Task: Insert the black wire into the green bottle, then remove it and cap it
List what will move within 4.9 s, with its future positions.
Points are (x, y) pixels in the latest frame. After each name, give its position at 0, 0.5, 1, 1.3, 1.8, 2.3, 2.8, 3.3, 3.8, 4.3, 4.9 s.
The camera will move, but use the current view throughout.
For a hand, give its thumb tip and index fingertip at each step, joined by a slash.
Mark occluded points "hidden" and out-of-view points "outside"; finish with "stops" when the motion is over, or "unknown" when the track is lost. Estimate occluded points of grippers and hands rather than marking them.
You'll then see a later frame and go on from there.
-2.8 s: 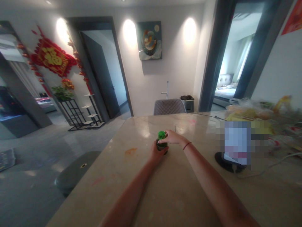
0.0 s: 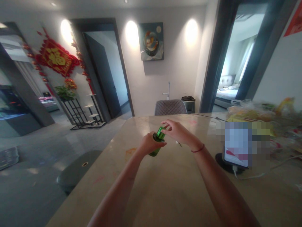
green glass bottle: (155, 146) (159, 148) (160, 149) (160, 149) (161, 149) (160, 148) (159, 148) (159, 146) (150, 130) (160, 132) (162, 141)
green bottle cap: (160, 132) (164, 135) (167, 138) (168, 134) (188, 123) (185, 138) (186, 141) (189, 142) stops
left hand: (166, 144)/(159, 139) (169, 147)/(164, 144) unknown
right hand: (162, 131)/(161, 125) (166, 135)/(167, 124) (167, 134)/(167, 127) (170, 134)/(167, 128) (186, 125)/(187, 122) (183, 137)/(184, 138) (187, 146)/(187, 137) (177, 137)/(178, 126) (149, 144)/(148, 133) (160, 141)/(160, 131) (164, 147)/(161, 140)

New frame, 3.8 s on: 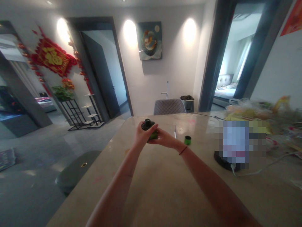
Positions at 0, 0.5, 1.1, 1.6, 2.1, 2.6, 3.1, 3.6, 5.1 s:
green glass bottle: (150, 130) (159, 132) (162, 140) stops
short white stick: (175, 135) (175, 135) (175, 135) (175, 135) (175, 135) (174, 136) (168, 131) (163, 129) hidden
thin black wire: (176, 132) (176, 132) (176, 132) (176, 132) (176, 132) (176, 132) (176, 132) hidden (171, 142)
left hand: (157, 125)/(150, 124) (161, 135)/(156, 126) (163, 143)/(158, 134) (162, 147)/(159, 139) (159, 148)/(158, 139) (158, 148)/(158, 141) stops
right hand: (148, 143)/(148, 133) (159, 141)/(159, 131) (163, 147)/(161, 139) (164, 150)/(161, 139) (165, 146)/(163, 134) (176, 138)/(176, 139) (172, 126)/(171, 128) (167, 123)/(164, 120) (176, 143)/(173, 141)

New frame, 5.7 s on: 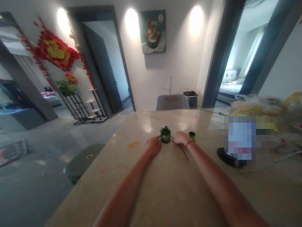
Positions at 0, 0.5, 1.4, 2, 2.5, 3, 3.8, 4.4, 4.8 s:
green glass bottle: (166, 135) (166, 135) (166, 135) (166, 135) (165, 135) (165, 134) (167, 128) stops
thin black wire: (180, 147) (176, 117) (172, 117) (172, 120) (173, 120) (172, 119) (172, 115) stops
right hand: (175, 141)/(176, 139) (175, 117)/(175, 117) (169, 124)/(169, 120) (167, 126)/(167, 123) (165, 141)/(165, 130) (167, 143)/(165, 135) (167, 135)/(168, 130) (177, 140)/(171, 129) (182, 141)/(176, 132)

